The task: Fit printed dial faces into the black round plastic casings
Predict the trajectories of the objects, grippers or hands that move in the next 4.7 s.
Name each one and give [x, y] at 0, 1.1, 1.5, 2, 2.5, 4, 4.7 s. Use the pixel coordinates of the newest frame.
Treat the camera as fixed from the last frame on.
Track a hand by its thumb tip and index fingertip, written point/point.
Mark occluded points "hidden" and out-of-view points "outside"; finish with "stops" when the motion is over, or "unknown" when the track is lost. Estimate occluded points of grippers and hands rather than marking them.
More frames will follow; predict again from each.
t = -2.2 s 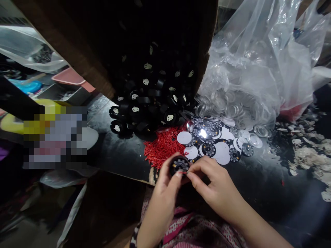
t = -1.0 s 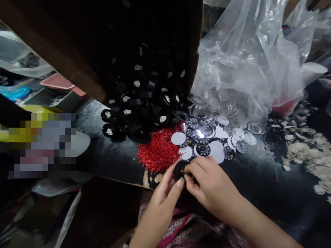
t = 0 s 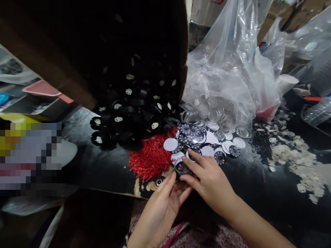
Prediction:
black round casing with dial: [182, 169] [179, 188] [172, 190] [170, 195] [168, 200] hidden hidden
clear round cover: [182, 167] [181, 190] [173, 191] hidden hidden hidden hidden
left hand: [175, 169]/[182, 166] [182, 193]/[181, 170] [178, 193]/[179, 172] unknown
right hand: [187, 172]/[186, 156] [180, 164]/[183, 181] [176, 166]/[176, 183] unknown

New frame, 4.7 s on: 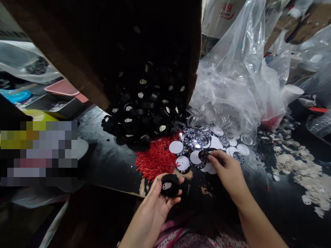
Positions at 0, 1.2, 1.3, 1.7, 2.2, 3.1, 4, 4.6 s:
black round casing: [170, 185] [177, 185] [174, 183] [174, 182] [156, 180] [171, 175] [174, 180] [180, 179]
printed dial face: [204, 156] [179, 187] [176, 184] [168, 182] [157, 180] [171, 176] [176, 183] hidden
left hand: [162, 177]/[171, 175] [178, 188]/[180, 176] [176, 187]/[177, 174] [175, 187]/[176, 171] [156, 178]/[158, 169] unknown
right hand: [207, 157]/[206, 159] [186, 182]/[186, 179] [186, 184]/[183, 180] [179, 184]/[178, 188] [182, 169]/[181, 171] [180, 181]/[179, 185] [182, 188]/[184, 195] [189, 177]/[189, 181]

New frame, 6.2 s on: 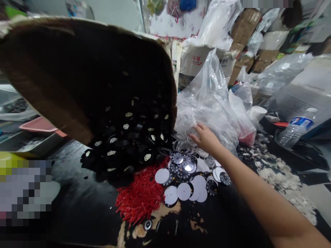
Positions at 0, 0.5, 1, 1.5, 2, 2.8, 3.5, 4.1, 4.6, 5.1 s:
black round casing: hidden hidden hidden hidden [123, 178] [159, 229] [157, 217] [164, 220] [162, 227] [157, 215]
printed dial face: hidden hidden hidden hidden hidden hidden [171, 216] [166, 220] [163, 227] [158, 214]
clear plastic bag of covers: [207, 110] [206, 106] [208, 108] [210, 111] [199, 123] stops
right hand: [189, 135]/[190, 129] [180, 125]/[182, 119] unknown

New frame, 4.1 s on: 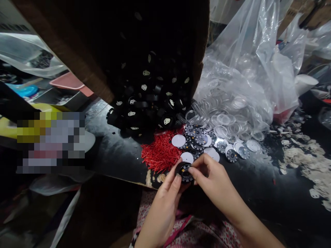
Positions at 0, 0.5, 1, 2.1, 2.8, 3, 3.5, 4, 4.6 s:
black round casing: [185, 172] [182, 177] [178, 167] hidden [169, 173] [170, 173] [181, 169] [181, 177] [183, 172]
printed dial face: [186, 172] [183, 177] [179, 167] hidden [170, 173] [171, 173] [182, 170] [183, 172] [184, 173]
right hand: [191, 168]/[193, 171] [190, 161]/[186, 156] [209, 147]/[196, 135] [201, 159]/[196, 152] [184, 170]/[186, 171] [187, 171]/[189, 174] [189, 174]/[189, 179] [190, 181]/[192, 191] [191, 178]/[185, 177]

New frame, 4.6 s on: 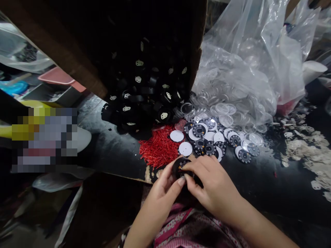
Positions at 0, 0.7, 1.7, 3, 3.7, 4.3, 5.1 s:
black round casing: [182, 168] [193, 171] [181, 182] hidden hidden hidden hidden
black round casing: hidden hidden hidden [187, 173] [178, 175] [187, 163] [176, 181]
printed dial face: [183, 169] [194, 171] hidden hidden hidden hidden hidden
printed dial face: hidden hidden hidden [214, 152] [212, 150] [200, 164] [178, 183]
left hand: [182, 174]/[181, 159] [184, 169]/[185, 159] [186, 187]/[186, 169] [188, 182]/[185, 160] [168, 165]/[179, 164] [178, 161]/[184, 152] [177, 183]/[177, 169]
right hand: [190, 174]/[184, 173] [228, 125]/[225, 120] [185, 164]/[185, 180] [187, 172]/[188, 168] [215, 146]/[214, 146] [203, 158]/[196, 157] [195, 175]/[187, 172]

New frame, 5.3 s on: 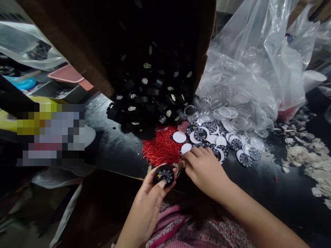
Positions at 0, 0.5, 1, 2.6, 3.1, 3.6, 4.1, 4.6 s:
black round casing: [164, 176] [167, 170] [167, 171] hidden [187, 170] [184, 177] [188, 169] [189, 168]
printed dial face: [165, 176] [167, 171] [167, 171] hidden [190, 172] [191, 171] [192, 170] [193, 169]
small red needle: hidden hidden hidden [215, 175] [191, 175] [191, 173] [191, 171] [191, 170]
right hand: [189, 162]/[185, 162] [187, 161]/[187, 164] [185, 170]/[185, 173] [216, 175]/[212, 181] [198, 175]/[197, 183] [196, 180]/[196, 193] [194, 172]/[191, 176] [228, 132]/[227, 128]

